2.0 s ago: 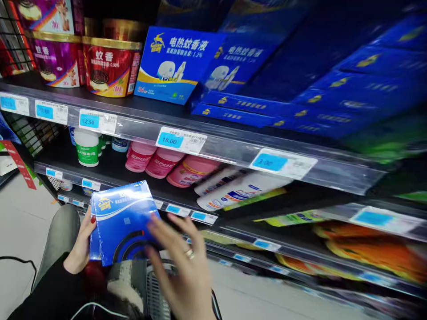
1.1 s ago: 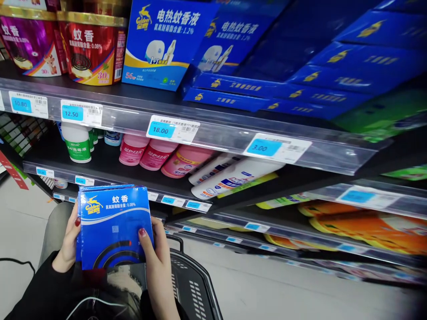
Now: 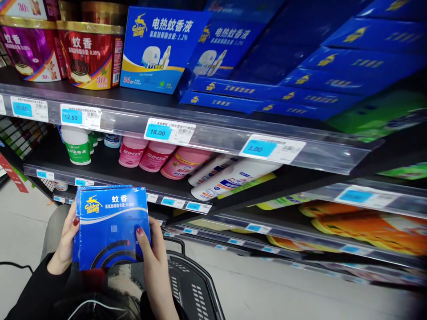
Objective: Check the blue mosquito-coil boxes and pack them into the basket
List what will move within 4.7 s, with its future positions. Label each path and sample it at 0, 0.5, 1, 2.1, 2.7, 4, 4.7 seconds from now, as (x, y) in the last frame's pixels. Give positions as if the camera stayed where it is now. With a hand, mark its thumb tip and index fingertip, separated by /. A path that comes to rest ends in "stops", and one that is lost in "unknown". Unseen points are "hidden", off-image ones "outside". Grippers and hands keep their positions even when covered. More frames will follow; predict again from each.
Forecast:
stack of blue mosquito-coil boxes: (112, 227) (113, 227) (129, 258) (127, 245) (127, 252) (123, 245) (129, 257)
left hand: (79, 214)/(83, 195) (83, 214)/(89, 196) (105, 241)/(109, 220) (112, 232)/(116, 224) (112, 240)/(113, 222) (110, 233)/(113, 224) (114, 261)/(118, 229)
right hand: (139, 226)/(138, 220) (140, 227)/(139, 222) (156, 269)/(155, 259) (121, 260)/(122, 248) (138, 262)/(139, 255) (122, 249)/(139, 238) (144, 263)/(144, 253)

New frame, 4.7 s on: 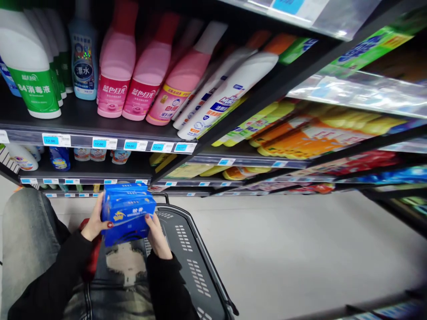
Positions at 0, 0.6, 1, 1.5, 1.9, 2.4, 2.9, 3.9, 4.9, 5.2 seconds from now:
stack of blue mosquito-coil boxes: (127, 213) (140, 216) (123, 219) (124, 219) (126, 216) (122, 218) (127, 220) (132, 222) (125, 220) (112, 211)
left hand: (112, 221)/(108, 190) (124, 237)/(123, 208) (111, 201)/(107, 187) (111, 200)/(107, 190) (105, 196)/(107, 189) (103, 196)/(106, 191) (112, 202)/(105, 191) (112, 201)/(108, 190) (111, 205)/(111, 198) (98, 199)/(107, 199)
right hand: (144, 213)/(140, 207) (158, 229)/(148, 214) (139, 205)/(135, 205) (137, 220)/(145, 209) (118, 241)/(116, 221) (183, 222)/(177, 218) (146, 232)/(150, 230) (116, 240)/(108, 225) (154, 217)/(154, 215) (185, 215)/(186, 213)

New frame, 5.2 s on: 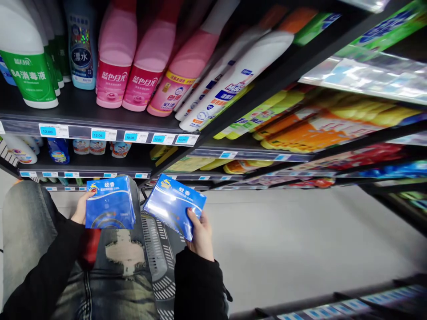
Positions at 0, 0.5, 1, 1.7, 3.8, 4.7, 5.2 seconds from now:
stack of blue mosquito-coil boxes: (111, 203) (116, 210) (123, 214) (122, 211) (118, 208) (129, 205) (114, 202)
right hand: (185, 206)/(186, 205) (142, 204)/(135, 196) (139, 206)/(138, 199) (166, 205)/(165, 199) (136, 195)/(129, 187) (150, 191)/(147, 184) (188, 197)/(187, 196)

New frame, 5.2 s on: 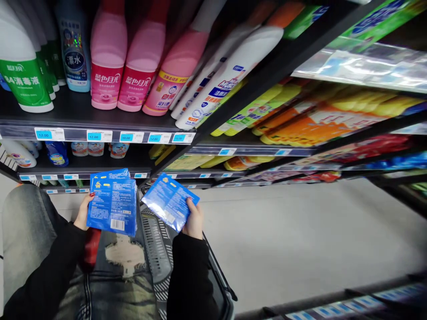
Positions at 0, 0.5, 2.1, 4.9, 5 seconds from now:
stack of blue mosquito-coil boxes: (112, 204) (122, 210) (119, 207) (121, 210) (119, 212)
left hand: (95, 194)/(100, 194) (107, 198)/(102, 192) (105, 194)/(108, 192) (104, 199)/(107, 194) (106, 198)/(108, 192)
right hand: (186, 196)/(186, 195) (151, 192)/(135, 188) (130, 203)/(133, 185) (110, 217)/(104, 210) (124, 209)/(122, 200)

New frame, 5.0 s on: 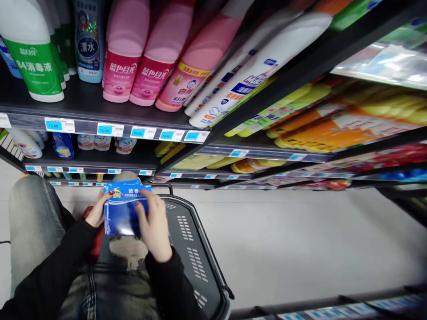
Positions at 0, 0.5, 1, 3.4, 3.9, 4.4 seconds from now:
stack of blue mosquito-coil boxes: (126, 207) (127, 209) (129, 216) (128, 209) (126, 208) (132, 208)
right hand: (132, 205)/(130, 196) (139, 200)/(143, 190) (152, 190)/(146, 197) (144, 194)/(141, 190) (141, 194)/(139, 189) (152, 197)/(150, 194)

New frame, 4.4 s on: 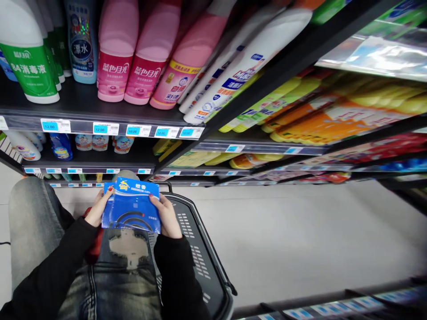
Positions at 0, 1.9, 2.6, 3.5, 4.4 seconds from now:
stack of blue mosquito-coil boxes: (130, 205) (118, 197) (124, 209) (131, 204) (141, 207)
right hand: (150, 193)/(148, 191) (195, 195)/(194, 193) (144, 196)/(138, 183) (152, 225)/(154, 193) (149, 226)/(141, 186)

